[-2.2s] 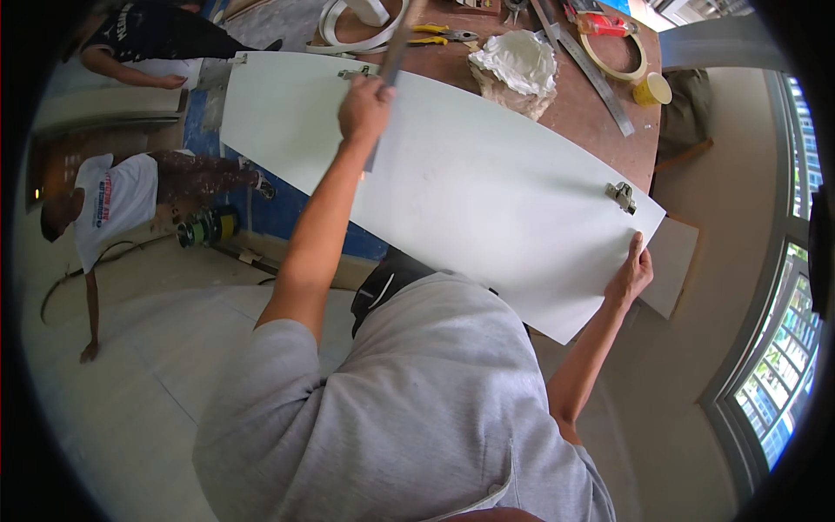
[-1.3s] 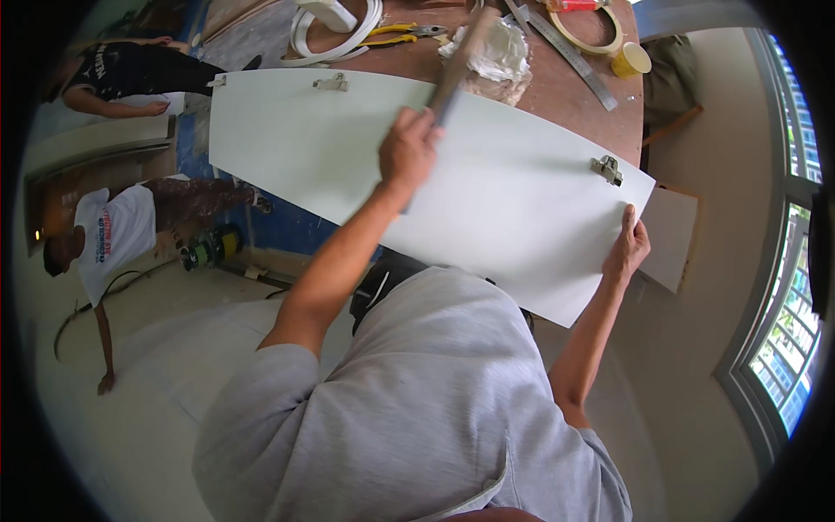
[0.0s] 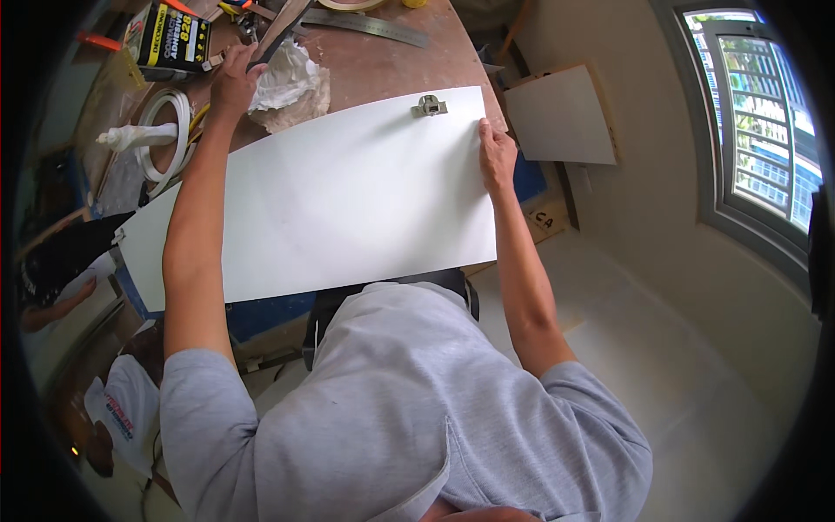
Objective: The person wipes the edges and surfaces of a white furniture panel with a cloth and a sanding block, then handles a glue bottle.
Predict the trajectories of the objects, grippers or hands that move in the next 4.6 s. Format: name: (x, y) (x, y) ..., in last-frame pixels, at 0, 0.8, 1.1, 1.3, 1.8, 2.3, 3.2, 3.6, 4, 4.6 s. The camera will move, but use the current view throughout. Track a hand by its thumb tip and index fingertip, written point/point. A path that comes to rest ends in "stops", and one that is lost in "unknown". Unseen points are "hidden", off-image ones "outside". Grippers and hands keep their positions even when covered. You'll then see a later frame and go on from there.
white plywood door panel with hinges: (320, 202) (337, 199) (339, 198) (330, 200) (291, 214) (293, 212) (247, 226) (238, 228) (235, 230) (155, 251)
long wooden sanding block with dark sandpaper: (267, 46) (261, 64) stops
left hand: (263, 65)/(256, 42) (342, 128)/(335, 114) (343, 128)/(337, 112) (349, 134)/(346, 113) (304, 137)/(267, 132) (299, 149)/(269, 139) (246, 317)/(248, 312) (208, 289)/(221, 271) (203, 289)/(213, 277) (122, 282)/(130, 277)
right hand: (483, 120)/(480, 131) (458, 110)/(468, 95) (483, 99)/(496, 90) (462, 97)/(468, 88) (465, 91)/(473, 90) (507, 84)/(501, 75) (248, 200)/(236, 171) (358, 268)/(344, 239) (380, 264)/(342, 238) (303, 202)/(261, 179)

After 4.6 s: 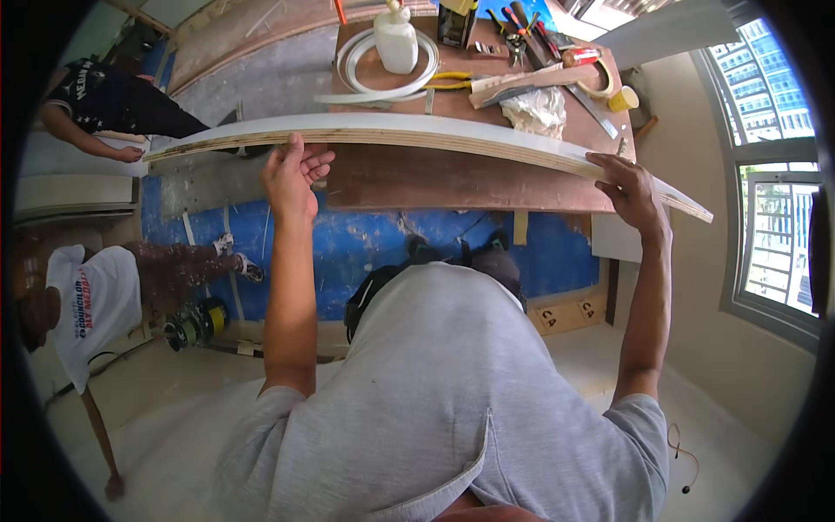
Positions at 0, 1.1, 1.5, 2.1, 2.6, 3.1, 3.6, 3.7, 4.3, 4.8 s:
white plywood door panel with hinges: (424, 133) (577, 110) (580, 107) (500, 107) (483, 113) (541, 132) (574, 134) (557, 127) (533, 121) (472, 106)
long wooden sanding block with dark sandpaper: (535, 82) (535, 82) (535, 82) (535, 82) (535, 82) (549, 74) (548, 50) (525, 20) (544, 69) (281, 76)
left hand: (298, 134)/(305, 141) (495, 90)/(506, 70) (520, 104)/(524, 52) (350, 108)/(335, 67) (171, 125)/(170, 124) (518, 102)/(520, 69) (525, 60)/(521, 47) (512, 29)/(504, 12) (510, 112)/(514, 72) (293, 100)/(287, 98)
right hand: (605, 188)/(592, 158) (656, 136)/(657, 115) (629, 124)/(637, 85) (591, 110)/(587, 69) (592, 141)/(604, 120) (589, 159)/(597, 134) (594, 150)/(591, 128) (590, 143)/(591, 115) (583, 115)/(586, 82) (585, 109)/(587, 75)

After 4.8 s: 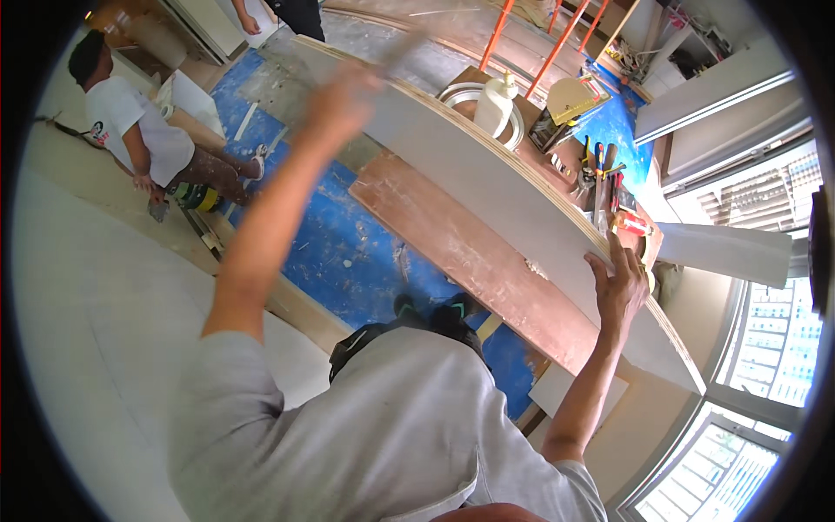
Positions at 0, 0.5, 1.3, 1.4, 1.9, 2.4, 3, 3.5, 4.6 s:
white plywood door panel with hinges: (502, 196) (472, 171) (479, 173) (473, 157) (470, 157) (488, 172) (495, 179) (491, 176) (470, 164)
long wooden sanding block with dark sandpaper: (385, 68) (279, 35) (434, 91) (309, 41) (294, 23) (398, 70) (465, 107) (450, 93) (319, 24)
left hand: (380, 91)/(379, 86) (307, 56)/(308, 54) (392, 98)/(406, 87) (312, 56)/(319, 54) (294, 41)/(297, 40) (385, 93)/(396, 84) (421, 93)/(442, 88) (399, 78)/(417, 76) (318, 32)/(327, 27)

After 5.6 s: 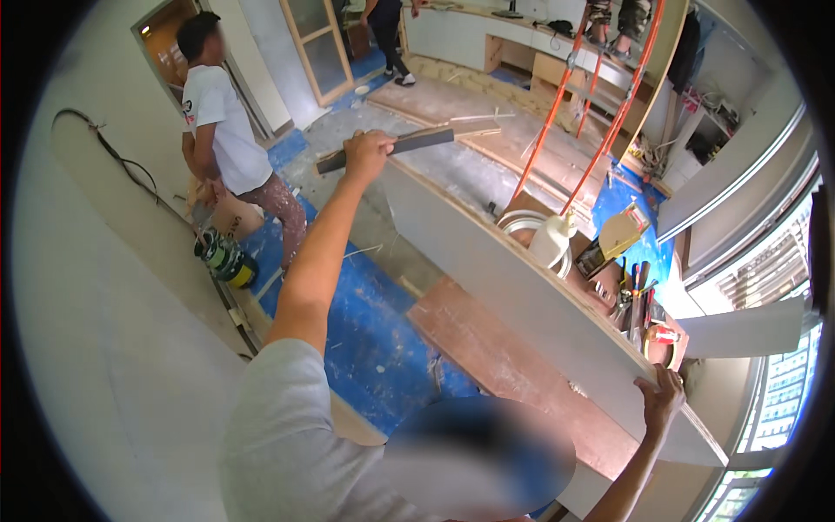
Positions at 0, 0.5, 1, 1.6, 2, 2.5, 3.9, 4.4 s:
white plywood door panel with hinges: (535, 298) (549, 307) (545, 311) (537, 305) (563, 329) (613, 367) (676, 442) (683, 447)
long wooden sanding block with dark sandpaper: (398, 144) (404, 138) (425, 146) (399, 129) (587, 291) (619, 311) (694, 391) (700, 415)
left hand: (386, 145)/(392, 142) (390, 141)/(395, 141) (411, 150)/(417, 146) (393, 147)/(400, 142) (558, 276)/(572, 275) (578, 293)/(599, 291) (675, 404)/(686, 398) (688, 422)/(699, 418)
right hand: (639, 383)/(659, 368) (639, 380)/(660, 364) (640, 386)/(661, 369) (639, 382)/(659, 365) (643, 384)/(661, 372) (642, 378)/(661, 366) (694, 464)/(702, 456) (695, 464)/(702, 455)

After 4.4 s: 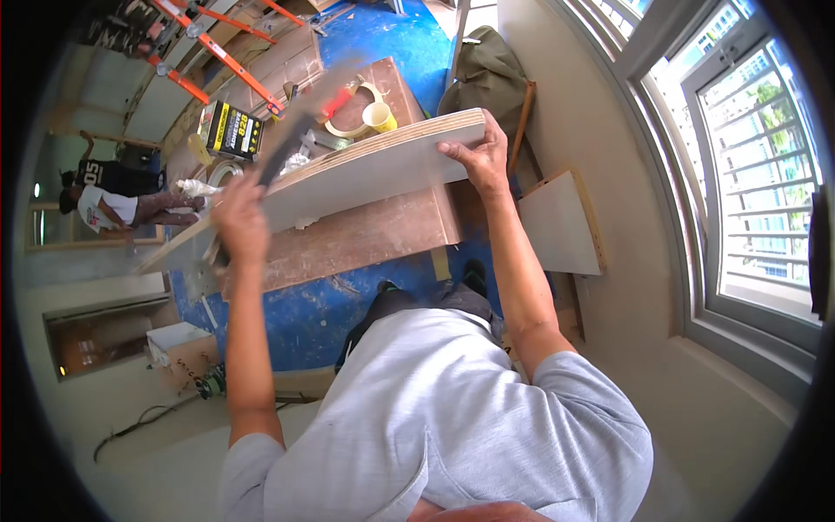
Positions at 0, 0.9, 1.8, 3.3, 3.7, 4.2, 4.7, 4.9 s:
white plywood door panel with hinges: (326, 183) (314, 188) (317, 191) (316, 176) (312, 197) (338, 178) (322, 171) (309, 184)
long wooden sanding block with dark sandpaper: (277, 157) (483, 99) (239, 175) (485, 92) (439, 98) (396, 101) (319, 125) (482, 79)
left hand: (256, 190)/(266, 167) (466, 120)/(473, 99) (237, 206)/(240, 189) (440, 106)/(461, 88) (398, 121)/(414, 101) (358, 127)/(373, 106) (286, 164)/(293, 143) (463, 92)/(468, 78)
right hand: (433, 147)/(450, 121) (443, 125)/(450, 104) (436, 134)/(448, 111) (429, 124)/(441, 102) (424, 123)/(436, 96) (425, 120)/(436, 91) (428, 119)/(438, 91) (436, 111)/(445, 88)

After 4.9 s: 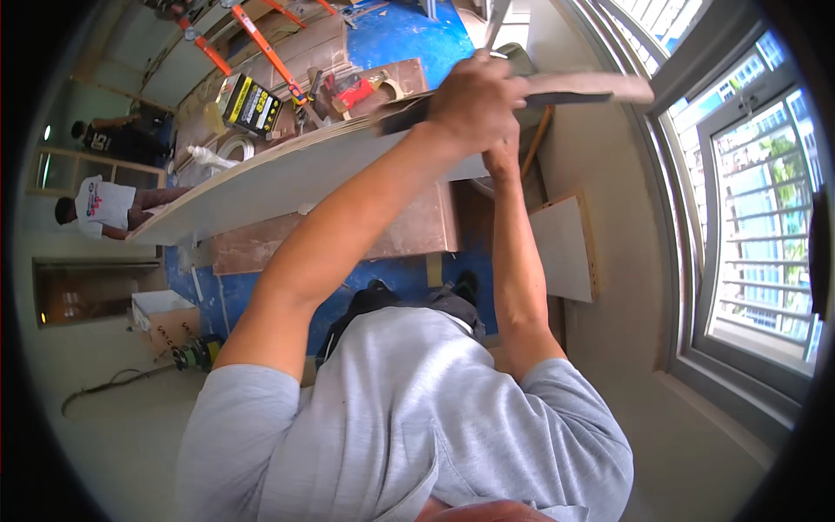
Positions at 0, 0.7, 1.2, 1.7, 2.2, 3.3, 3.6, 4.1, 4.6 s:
white plywood door panel with hinges: (326, 163) (297, 169) (296, 168) (302, 174) (309, 183) (304, 167) (335, 153) (312, 163) (311, 171)
long wooden sanding block with dark sandpaper: (515, 94) (464, 94) (439, 100) (243, 143) (180, 190) (455, 108) (299, 112) (482, 160) (268, 269)
left hand: (495, 102)/(502, 90) (448, 109)/(453, 101) (416, 109)/(418, 102) (241, 157)/(243, 149) (180, 198)/(180, 191) (437, 123)/(447, 107) (272, 142)/(280, 127) (448, 171)/(458, 162) (231, 282)/(232, 280)
right hand: (464, 117)/(477, 96) (472, 118)/(485, 95) (478, 119)/(492, 98) (487, 118)/(497, 103) (504, 127)/(516, 104) (487, 123)/(497, 101) (462, 117)/(474, 98) (473, 110)/(484, 96) (487, 124)/(499, 105)

